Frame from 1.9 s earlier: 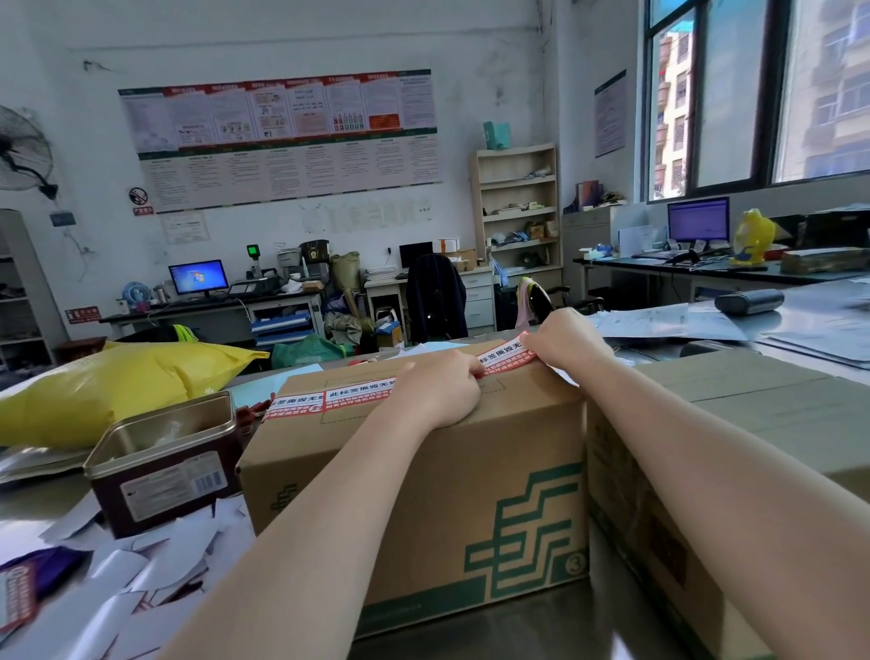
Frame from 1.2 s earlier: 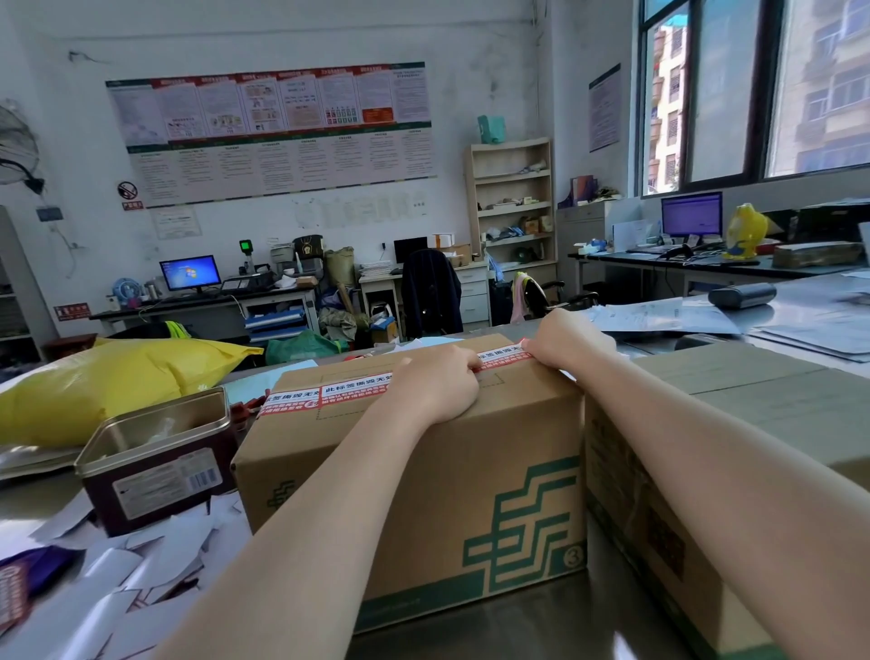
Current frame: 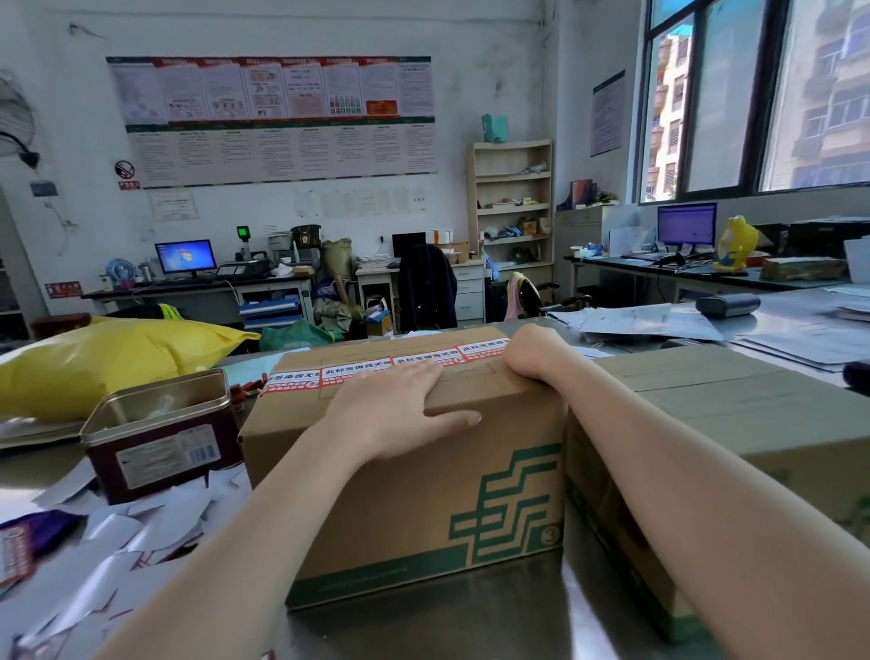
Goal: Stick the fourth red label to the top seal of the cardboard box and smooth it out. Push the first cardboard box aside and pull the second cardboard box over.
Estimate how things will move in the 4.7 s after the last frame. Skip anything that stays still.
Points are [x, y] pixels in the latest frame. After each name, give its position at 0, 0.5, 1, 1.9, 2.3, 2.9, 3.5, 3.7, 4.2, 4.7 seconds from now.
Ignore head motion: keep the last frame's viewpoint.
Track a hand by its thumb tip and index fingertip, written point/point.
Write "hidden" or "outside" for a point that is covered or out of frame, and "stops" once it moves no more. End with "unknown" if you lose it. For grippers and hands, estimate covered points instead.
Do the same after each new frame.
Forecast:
large China Post cardboard box: [412, 463] [413, 458] [411, 438] [393, 418] stops
small China Post cardboard box: [720, 469] [720, 469] [703, 470] [679, 504] [602, 546] [508, 516] [550, 492] stops
red and white seal label: hidden hidden hidden hidden hidden hidden outside outside outside [205, 656]
left hand: [479, 411]/[449, 359] [477, 432]/[439, 374] [498, 410]/[472, 352] [676, 407]/[699, 422] [586, 484]/[619, 504] [414, 454]/[449, 474] [133, 579]/[140, 587] [97, 658]/[129, 651] [178, 654]/[188, 626] [183, 657]/[196, 636]
right hand: [522, 346]/[514, 362] [566, 350]/[558, 360] [630, 356]/[614, 373] [794, 418]/[807, 415] [723, 468]/[744, 465] [576, 450]/[605, 469] [160, 593]/[164, 566] outside/[172, 658] [231, 621]/[250, 578] [247, 586]/[249, 558]

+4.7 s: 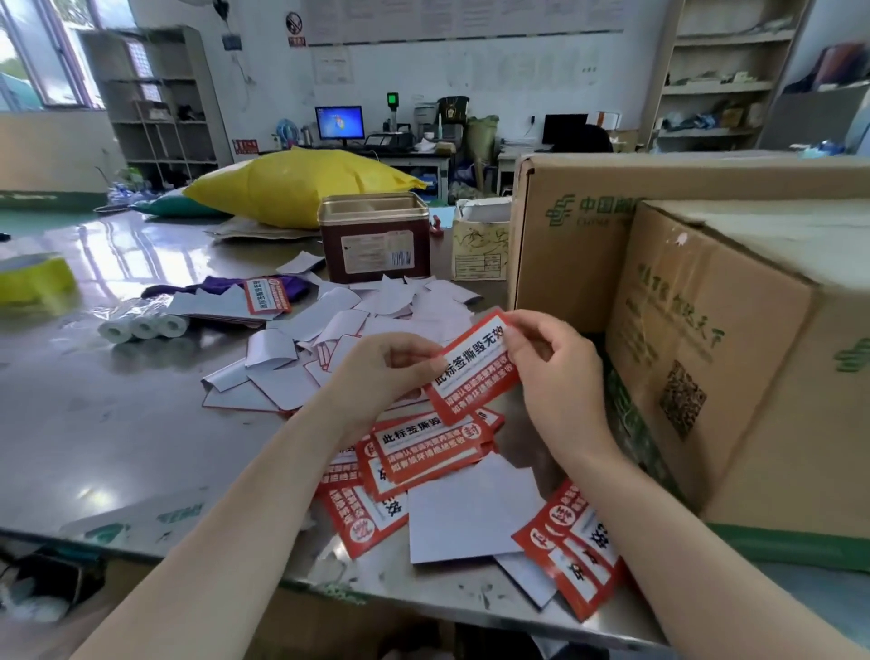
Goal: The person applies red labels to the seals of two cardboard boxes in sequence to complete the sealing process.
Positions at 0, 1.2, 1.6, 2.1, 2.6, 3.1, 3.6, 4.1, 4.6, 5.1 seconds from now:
red and white seal label: [473, 365] [479, 376] [499, 367] [512, 370] [485, 347] [501, 345] [517, 328] [508, 333] [503, 338] [473, 362]
left hand: [448, 364]/[453, 356] [446, 357]/[453, 370] [455, 373]/[464, 375] [466, 388]/[479, 400] [451, 365]/[466, 374] [449, 361]/[464, 372] [447, 386]/[439, 405] [455, 364]/[474, 373] [460, 372]/[474, 377] [448, 354]/[463, 356]
right hand: [509, 323]/[502, 307] [511, 323]/[509, 308] [541, 317]/[542, 309] [551, 321]/[545, 314] [463, 347]/[473, 313] [534, 322]/[536, 321] [554, 311]/[546, 313] [542, 315]/[532, 314] [541, 322]/[540, 316] [457, 361]/[449, 342]

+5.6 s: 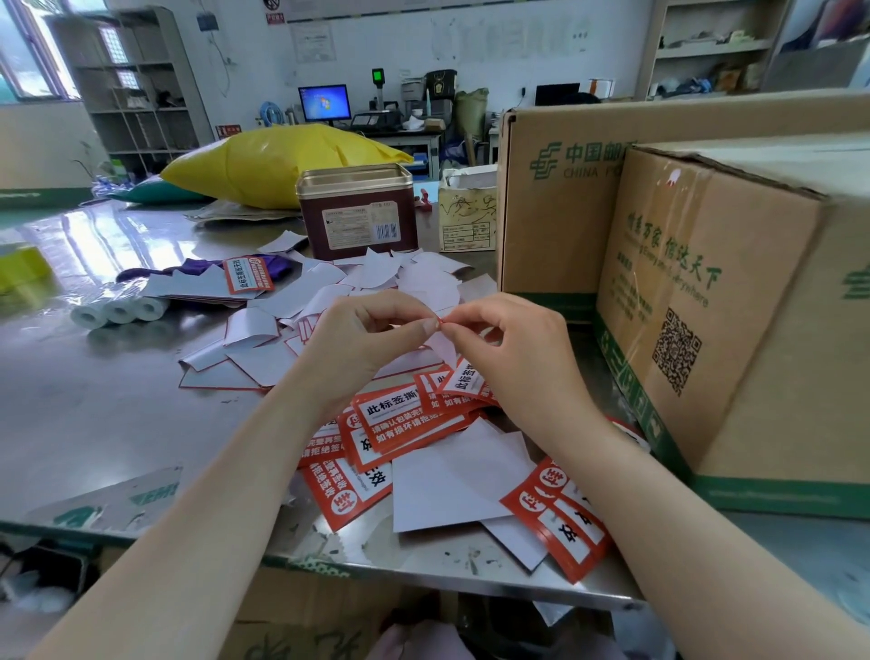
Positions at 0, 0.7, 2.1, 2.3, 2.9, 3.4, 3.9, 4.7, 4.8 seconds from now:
red and white seal label: [455, 325] [454, 324] [443, 309] [436, 324] [434, 331] [452, 286] [446, 293] stops
white label backing paper: hidden hidden [409, 327] [399, 328] [386, 329] [408, 326] [421, 326] stops
left hand: [433, 316]/[451, 317] [436, 320]/[451, 317] [398, 319]/[425, 327] [386, 327]/[396, 341] [365, 322]/[388, 333] [360, 316]/[385, 325] [372, 298]/[364, 267] [411, 291]/[413, 280] [410, 288]/[409, 279]
right hand: [439, 322]/[433, 311] [445, 312]/[439, 310] [460, 280]/[451, 287] [462, 278]/[450, 293] [471, 273]/[450, 303] [481, 265]/[469, 263] [471, 277]/[463, 269] [461, 308]/[452, 292] [468, 299]/[465, 284]

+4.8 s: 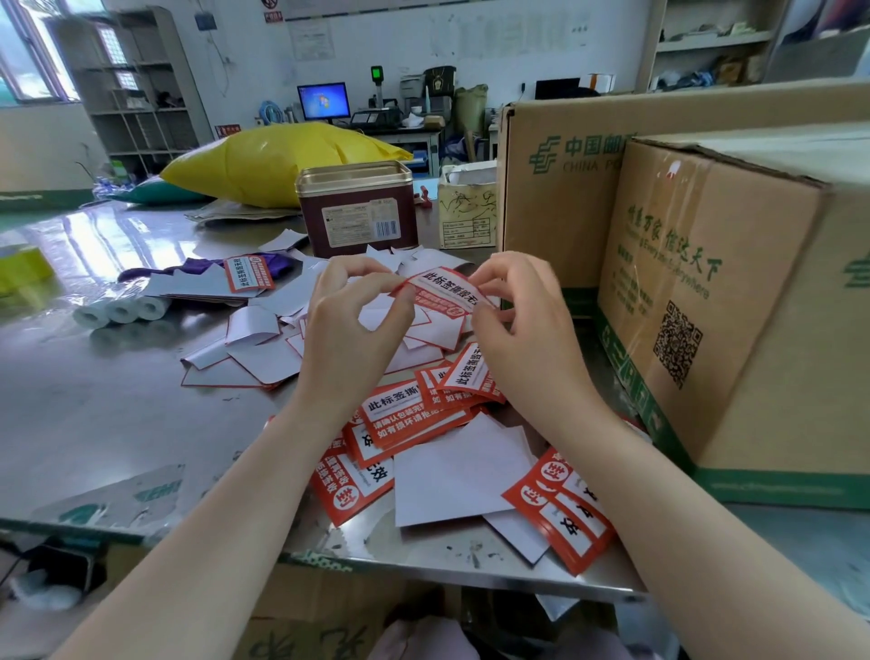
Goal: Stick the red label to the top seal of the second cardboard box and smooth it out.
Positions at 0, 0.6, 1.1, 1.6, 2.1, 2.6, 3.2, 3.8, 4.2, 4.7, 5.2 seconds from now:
red and white seal label: [443, 291] [448, 269] [435, 260] [549, 116] [714, 150] [722, 154] [742, 150] [767, 155] [744, 158] [717, 162] [739, 155]
left hand: [410, 284]/[409, 275] [385, 263]/[426, 271] [397, 252]/[407, 257] [496, 111]/[526, 155] [680, 119]/[699, 168] [696, 135]/[705, 199] [752, 146]/[760, 122] [796, 91]/[769, 146] outside [813, 152]/[733, 117] [495, 266]/[509, 253]
right hand: [468, 294]/[465, 279] [481, 267]/[478, 271] [479, 230]/[473, 260] outside/[651, 52] [828, 61]/[829, 125] [815, 76]/[852, 116] [816, 82]/[823, 148] outside/[866, 121] outside [806, 109]/[762, 172] [582, 208]/[543, 225]

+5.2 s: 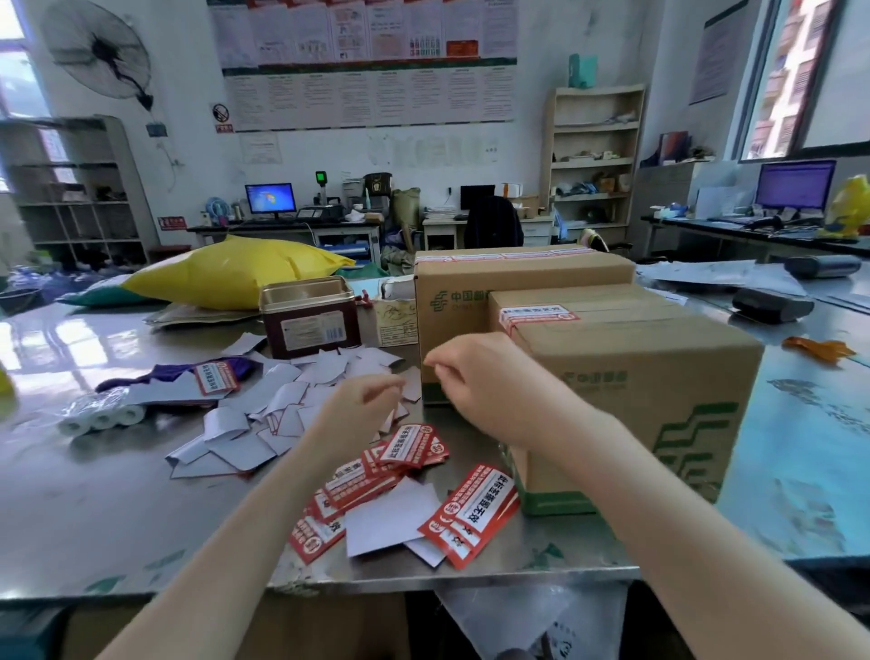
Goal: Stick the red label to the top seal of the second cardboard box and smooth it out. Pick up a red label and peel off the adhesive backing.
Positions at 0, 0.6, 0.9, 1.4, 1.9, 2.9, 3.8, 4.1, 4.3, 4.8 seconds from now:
red and white seal label: [406, 445] [398, 440] [387, 401] [388, 405] [391, 412] [393, 416] [390, 420] [391, 419] [389, 422] [396, 416]
left hand: [403, 384]/[413, 372] [393, 438]/[391, 443] [375, 379]/[382, 411] [377, 401]/[391, 412] [387, 403]/[402, 412] [389, 404]/[402, 410] [388, 403]/[396, 406] stops
right hand: [436, 363]/[423, 365] [400, 439]/[401, 446] [406, 394]/[401, 380] [410, 408]/[400, 398] [402, 412]/[396, 405] [407, 408]/[400, 405] [400, 411]/[396, 405] [400, 412]/[396, 406] [394, 410]/[394, 402] [414, 392]/[404, 396]

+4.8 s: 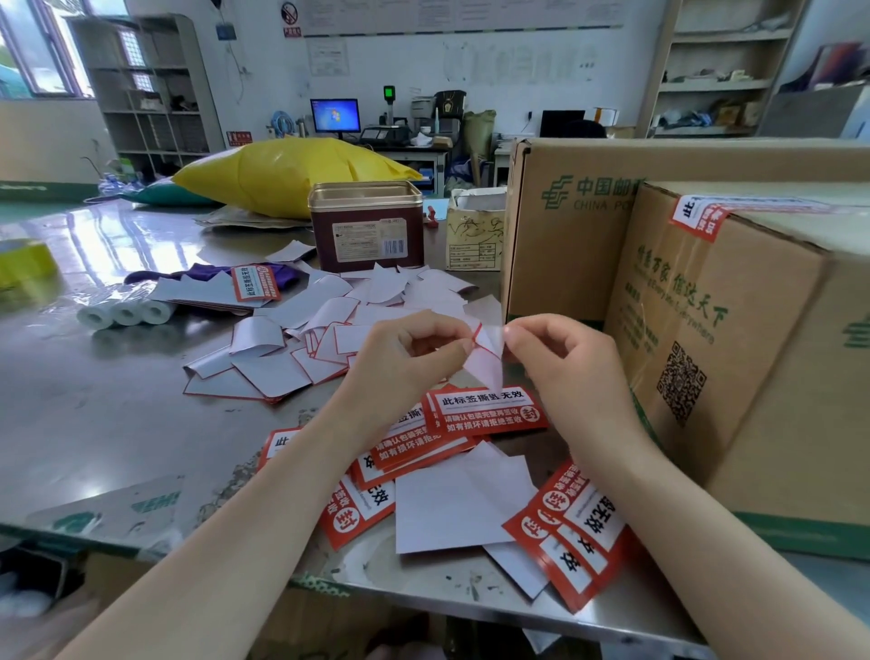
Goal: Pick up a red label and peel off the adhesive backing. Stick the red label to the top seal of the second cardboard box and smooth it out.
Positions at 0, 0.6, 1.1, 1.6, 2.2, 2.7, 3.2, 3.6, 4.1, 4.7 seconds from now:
red and white seal label: [487, 351] [481, 329] [481, 362] [506, 309] [497, 323] [479, 344] [478, 320] [478, 319] [566, 63] outside
white label backing paper: hidden [457, 348] [444, 350] [415, 333] [440, 357] [440, 357] [440, 357] [440, 357] hidden hidden
left hand: [472, 336]/[485, 335] [454, 326]/[464, 337] [443, 338]/[454, 348] [382, 320]/[404, 309] [428, 308]/[419, 289] [456, 325]/[450, 327] [428, 298]/[430, 304] [436, 294]/[436, 295] [497, 58]/[508, 98] [828, 63]/[779, 141]
right hand: [512, 320]/[495, 325] [507, 313]/[491, 316] [529, 300]/[497, 328] [544, 291]/[523, 298] [526, 307]/[510, 289] [504, 325]/[482, 321] [518, 309]/[515, 301] [523, 299]/[509, 299] outside/[611, 5] outside

